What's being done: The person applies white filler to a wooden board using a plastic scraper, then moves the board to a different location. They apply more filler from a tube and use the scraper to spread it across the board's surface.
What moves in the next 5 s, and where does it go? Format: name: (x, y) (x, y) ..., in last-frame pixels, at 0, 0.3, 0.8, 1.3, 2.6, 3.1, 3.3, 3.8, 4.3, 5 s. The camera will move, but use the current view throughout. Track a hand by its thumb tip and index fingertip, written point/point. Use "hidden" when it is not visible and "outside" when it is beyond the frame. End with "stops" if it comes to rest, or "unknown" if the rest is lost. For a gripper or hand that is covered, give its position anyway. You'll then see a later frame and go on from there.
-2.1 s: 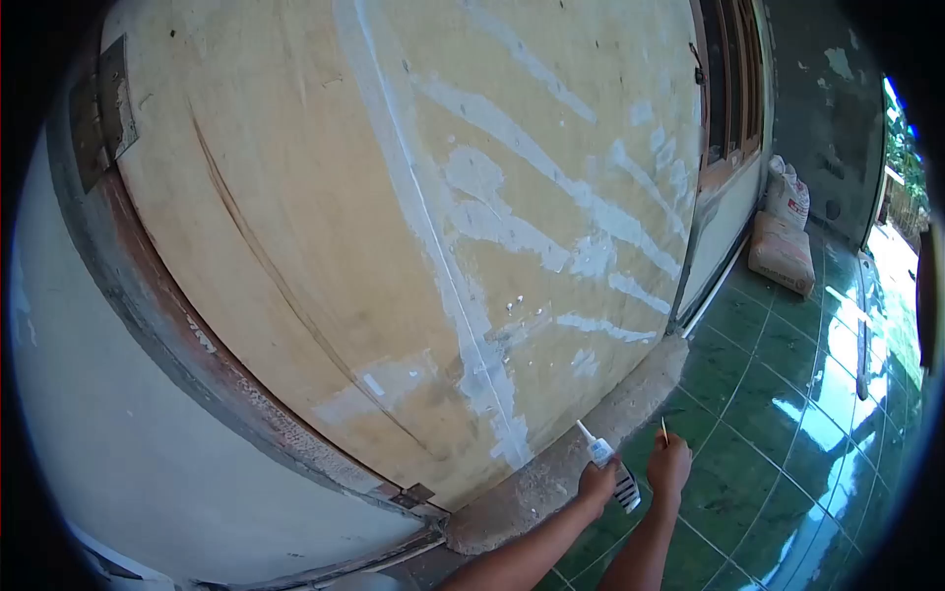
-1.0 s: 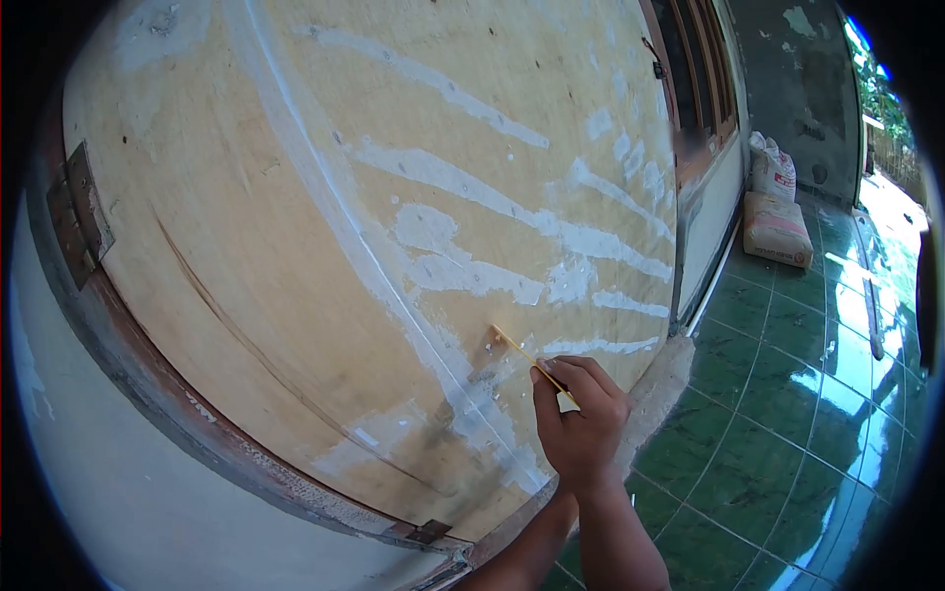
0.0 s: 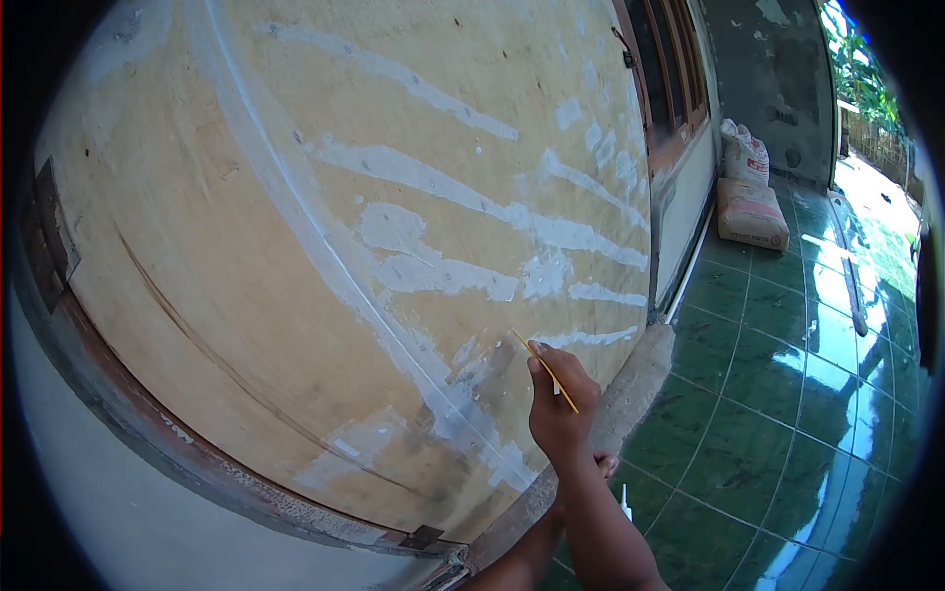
yellow plastic scraper: (545, 371) (507, 401) (469, 428) (481, 396) (462, 399) (469, 386) (439, 424) (435, 357) (450, 391) (594, 394)
left hand: (612, 460)/(611, 460) (613, 464)/(612, 464) (611, 464)/(611, 464) (615, 461)/(615, 462) (622, 470)/(621, 470) (619, 466)/(619, 467) (618, 467)/(618, 468) (620, 453)/(620, 456) (619, 472)/(617, 476) (622, 498)/(615, 493)
right hand: (536, 361)/(537, 345) (498, 391)/(498, 372) (460, 412)/(460, 389) (462, 391)/(462, 362) (443, 399)/(441, 372) (456, 376)/(454, 349) (430, 408)/(426, 377) (410, 337)/(388, 304) (455, 390)/(418, 361) (585, 387)/(583, 382)

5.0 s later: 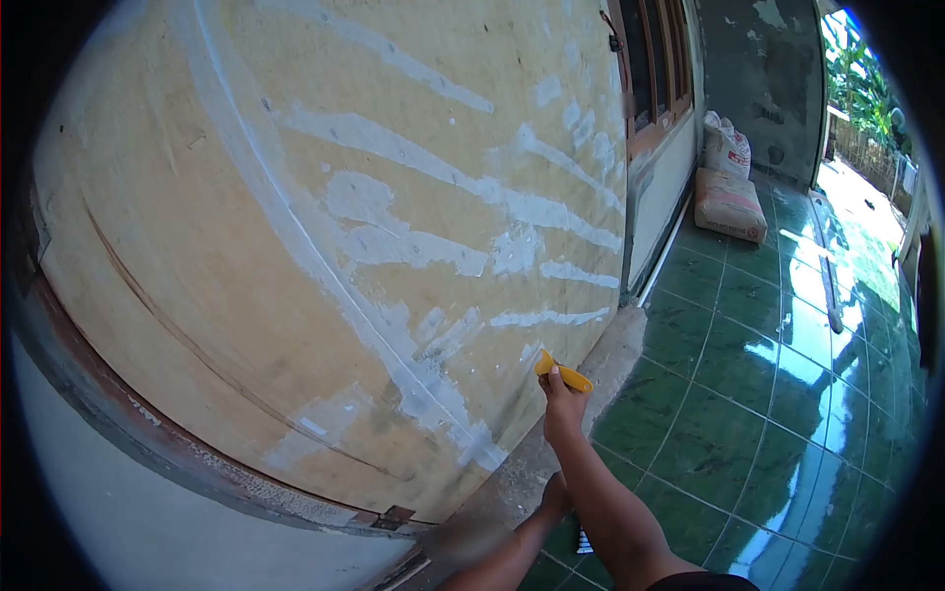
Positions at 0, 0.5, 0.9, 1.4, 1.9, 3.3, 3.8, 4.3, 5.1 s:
yellow plastic scraper: (564, 374) (540, 378) (499, 390) (532, 389) (541, 378) (450, 420) (462, 421) (493, 427) (540, 387)
white and blue filler tube: (585, 541) (585, 541) (585, 541) (585, 541) (585, 541) (585, 541) (585, 541) (585, 541) (653, 486)
left hand: (593, 479)/(586, 474) (581, 476)/(581, 475) (581, 474)/(581, 477) (586, 472)/(583, 474) (578, 472)/(573, 473) (576, 472)/(574, 474) (581, 472)/(578, 475) (580, 478)/(576, 479) (609, 516)/(578, 493)
right hand: (556, 367)/(553, 362) (531, 371)/(530, 366) (483, 384)/(486, 373) (519, 380)/(513, 370) (529, 370)/(535, 361) (448, 413)/(451, 389) (456, 414)/(455, 392) (486, 423)/(491, 399) (534, 379)/(537, 364)

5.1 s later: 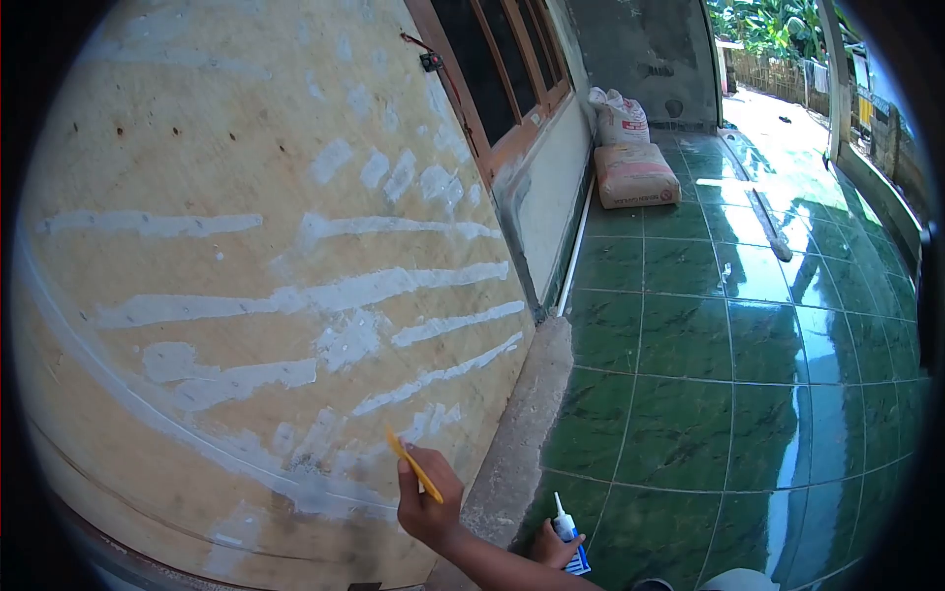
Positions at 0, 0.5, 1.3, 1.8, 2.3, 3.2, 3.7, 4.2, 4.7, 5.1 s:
yellow plastic scraper: (415, 467) (419, 480) hidden hidden (900, 305) (759, 102) (788, 132) (755, 103) (840, 143) (809, 147)
white and blue filler tube: (569, 539) (565, 523) (564, 525) hidden hidden outside outside (464, 16) (447, 59) (456, 70)

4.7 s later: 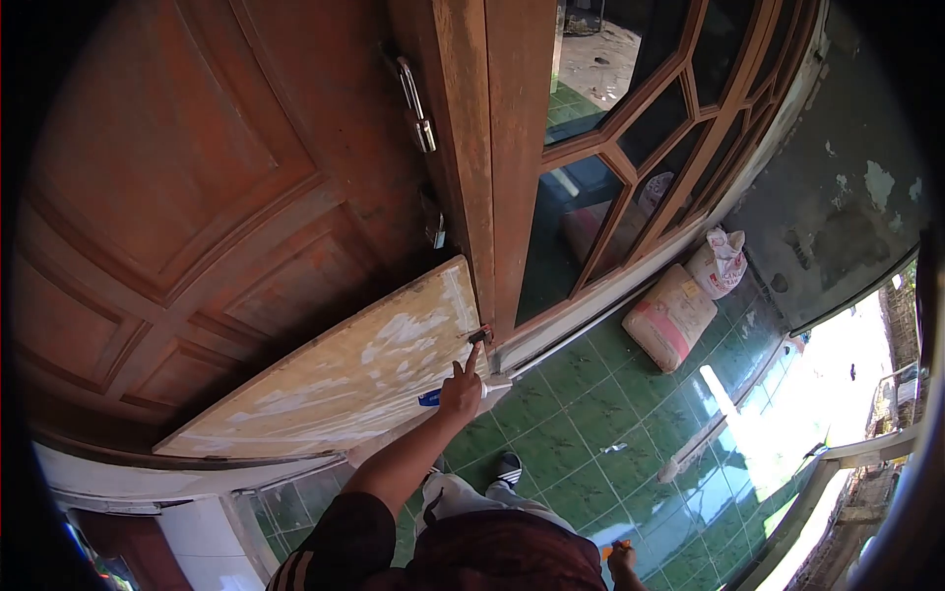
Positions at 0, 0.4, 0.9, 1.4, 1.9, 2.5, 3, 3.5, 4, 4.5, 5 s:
yellow plastic scraper: (613, 550) (614, 525) (606, 534) (601, 523) outside (620, 585) (642, 583) (651, 575) (656, 575) outside (634, 543)
white and blue filler tube: (458, 393) (466, 388) (507, 397) (492, 426) (516, 576) outside outside outside outside outside (619, 544)
large plywood board: (354, 384) (354, 384) (354, 384) (352, 414) (368, 481) (367, 532) (373, 533) (375, 526) (366, 542) (391, 563) (398, 577)
left hand: (468, 387)/(465, 380) (471, 379)/(474, 359) (503, 411)/(486, 386) (492, 438)/(469, 416) (511, 583)/(497, 565) outside outside outside outside outside outside
right hand: (616, 541)/(614, 550) (615, 520)/(610, 527) (606, 526)/(604, 533) (605, 515)/(599, 521) outside (621, 582)/(619, 584) (639, 582)/(641, 584) (651, 571)/(648, 573) (660, 571)/(659, 568) outside (618, 549)/(616, 538)

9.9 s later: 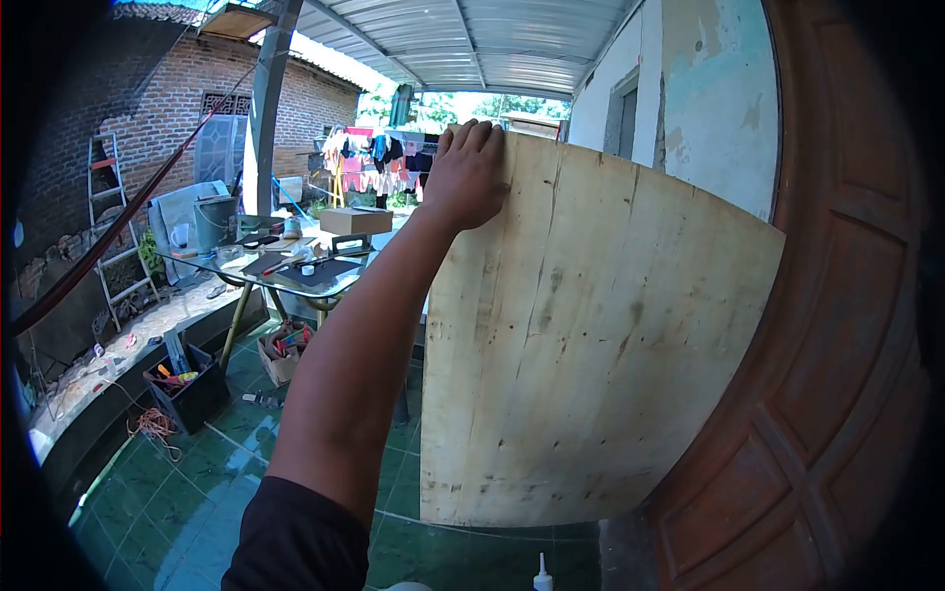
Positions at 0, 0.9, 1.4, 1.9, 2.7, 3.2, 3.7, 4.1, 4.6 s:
yellow plastic scraper: hidden outside outside (574, 562) (529, 554) (578, 504) (652, 517) (648, 470) (625, 376)
white and blue filler tube: hidden outside outside outside outside (557, 513) (640, 508) (629, 461) (600, 375)

